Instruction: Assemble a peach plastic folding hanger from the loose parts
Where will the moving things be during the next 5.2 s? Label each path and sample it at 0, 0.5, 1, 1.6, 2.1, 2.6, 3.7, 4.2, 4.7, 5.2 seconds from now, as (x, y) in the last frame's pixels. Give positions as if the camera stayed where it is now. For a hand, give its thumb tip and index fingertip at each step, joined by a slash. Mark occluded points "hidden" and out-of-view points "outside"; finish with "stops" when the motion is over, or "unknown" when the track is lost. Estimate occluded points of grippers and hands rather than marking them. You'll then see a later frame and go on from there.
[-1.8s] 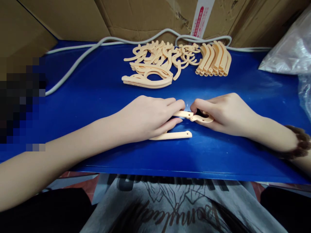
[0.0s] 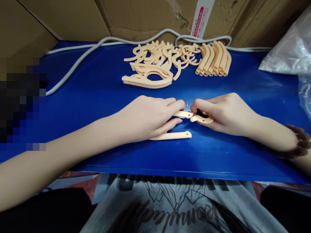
small peach plastic hook: (202, 120) (202, 119) (202, 120) (202, 120) (203, 119) (203, 119) (207, 101) (200, 111) (201, 114) (195, 114)
left hand: (178, 119)/(176, 114) (178, 119)/(176, 114) (178, 120)/(177, 115) (178, 119)/(177, 114) (179, 119)/(176, 114) (178, 118)/(176, 114) (178, 113)/(170, 115) (185, 119)/(175, 117) (185, 113)/(176, 112) (179, 105)/(178, 103)
right hand: (195, 117)/(194, 116) (196, 116)/(194, 115) (196, 116)/(195, 116) (197, 117)/(194, 115) (195, 118)/(194, 116) (193, 118)/(193, 116) (195, 106)/(198, 108) (192, 118)/(191, 111) (191, 118)/(197, 116) (191, 122)/(194, 116)

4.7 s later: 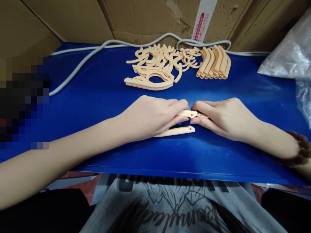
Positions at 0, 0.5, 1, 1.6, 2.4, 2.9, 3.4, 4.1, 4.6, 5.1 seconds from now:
small peach plastic hook: (202, 116) (195, 116) (192, 115) (189, 119) (185, 116) (184, 118) (183, 115) (184, 114) (183, 114) (181, 115)
left hand: (186, 115)/(177, 114) (180, 107)/(179, 105) (179, 108)/(179, 106) (180, 110)/(179, 108) (180, 109)/(176, 108) (179, 109)/(175, 111) (183, 115)/(174, 111) (181, 117)/(174, 112) (179, 117)/(171, 114) (180, 118)/(172, 116)
right hand: (192, 120)/(198, 118) (191, 124)/(195, 118) (190, 123)/(195, 117) (191, 122)/(188, 116) (189, 119)/(192, 117) (189, 121)/(189, 118) (191, 119)/(191, 116) (192, 119)/(195, 118) stops

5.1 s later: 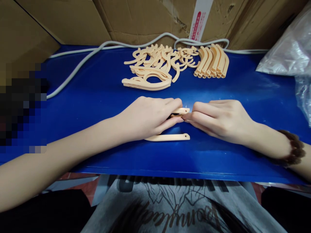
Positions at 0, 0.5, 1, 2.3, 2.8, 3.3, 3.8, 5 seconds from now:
partly assembled peach folding hanger: (160, 133) (160, 133) (160, 133) (161, 134) (161, 135) (160, 136) (160, 137) (155, 138)
small peach plastic hook: (179, 115) (179, 114) (180, 114) (191, 114) (191, 115) (192, 116) (192, 116) (183, 118)
left hand: (178, 117)/(170, 115) (178, 117)/(171, 115) (177, 117)/(171, 114) (181, 118)/(170, 114) (181, 121)/(169, 118) (182, 122)/(168, 118) (181, 123)/(165, 121) (182, 120)/(171, 116)
right hand: (189, 117)/(191, 117) (188, 117)/(192, 118) (187, 119)/(188, 119) (195, 120)/(196, 124) (193, 124)/(199, 129) (193, 123)/(199, 129) (192, 124)/(199, 129) (190, 120)/(191, 117)

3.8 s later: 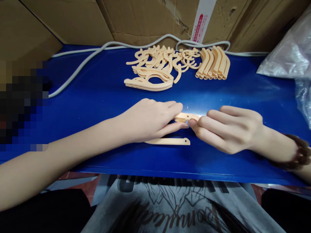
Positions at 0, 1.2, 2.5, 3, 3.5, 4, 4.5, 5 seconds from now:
partly assembled peach folding hanger: (161, 137) (157, 139) (156, 136) (156, 138) (156, 138) stops
small peach plastic hook: (194, 117) (185, 119) (187, 112) (185, 114) (186, 114) (185, 116) (187, 117) (190, 118)
left hand: (182, 124)/(167, 121) (183, 121)/(172, 117) (181, 114)/(171, 112) (179, 116)/(170, 113) (178, 118)/(167, 114) stops
right hand: (193, 125)/(200, 130) (192, 121)/(192, 119) (196, 112)/(187, 104) (192, 115)/(185, 108) (192, 117)/(183, 110) (190, 119)/(183, 112) (189, 122)/(181, 114) (189, 121)/(179, 113)

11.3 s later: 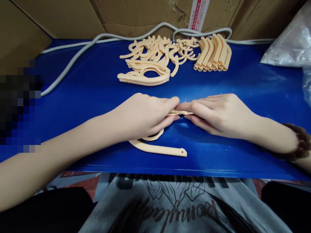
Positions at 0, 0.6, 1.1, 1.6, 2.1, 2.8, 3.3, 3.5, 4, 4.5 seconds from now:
small peach plastic hook: (188, 113) (189, 114) (189, 114) (189, 114) (190, 114) (190, 113) (190, 114) (190, 114) (189, 113) (204, 102)
left hand: (173, 116)/(166, 113) (173, 116)/(168, 111) (173, 116)/(168, 112) (172, 116)/(167, 112) (173, 116)/(168, 112) (174, 115)/(168, 111) (174, 116)/(168, 110) (174, 116)/(169, 110) (174, 116)/(169, 110) (177, 109)/(169, 109)
right hand: (190, 116)/(178, 110) (190, 117)/(178, 109) (190, 116)/(176, 109) (190, 117)/(176, 109) (190, 116)/(177, 109) (190, 115)/(178, 109) (190, 116)/(178, 108) (189, 116)/(177, 108) (189, 116)/(178, 110) (192, 106)/(201, 104)

